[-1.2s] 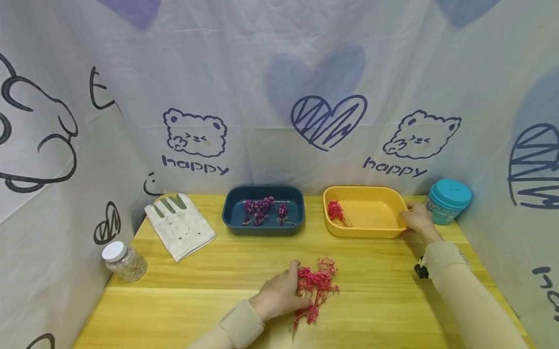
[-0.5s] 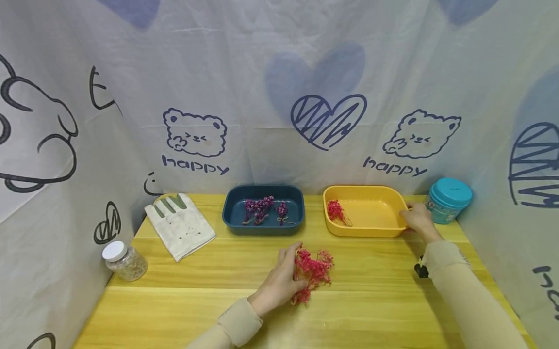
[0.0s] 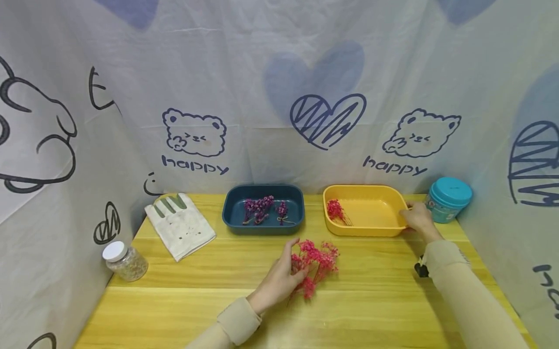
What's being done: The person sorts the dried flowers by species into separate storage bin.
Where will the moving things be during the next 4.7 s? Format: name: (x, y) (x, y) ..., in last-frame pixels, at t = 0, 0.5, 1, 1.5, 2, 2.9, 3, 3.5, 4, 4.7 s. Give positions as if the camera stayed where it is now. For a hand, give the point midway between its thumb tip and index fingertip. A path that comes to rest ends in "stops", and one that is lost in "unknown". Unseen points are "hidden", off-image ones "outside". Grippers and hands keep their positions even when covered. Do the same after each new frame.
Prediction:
pink dried flower sprig: (308, 264) (309, 261) (312, 261) (311, 261) (312, 238) (339, 189) (341, 188) (345, 187) (349, 199) (355, 203)
pink dried flower sprig: (326, 260) (324, 263) (331, 262) (331, 290) stops
left hand: (301, 249) (305, 252) (311, 250) (310, 254) (309, 230) (334, 188) (337, 186) (339, 183) (342, 192) (342, 193)

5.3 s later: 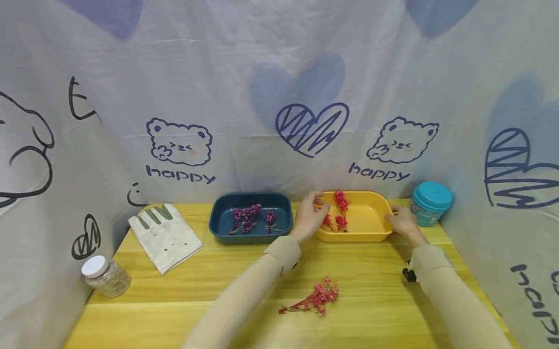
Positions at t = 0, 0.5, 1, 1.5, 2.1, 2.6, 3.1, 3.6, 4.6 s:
pink dried flower sprig: (317, 298) (317, 298) (317, 298) (322, 299) (323, 280) (323, 263) (335, 239) (342, 216) (354, 198)
left hand: (323, 198) (330, 241) (325, 286) (318, 288) (320, 266) (322, 249) (333, 233) (340, 213) (349, 201)

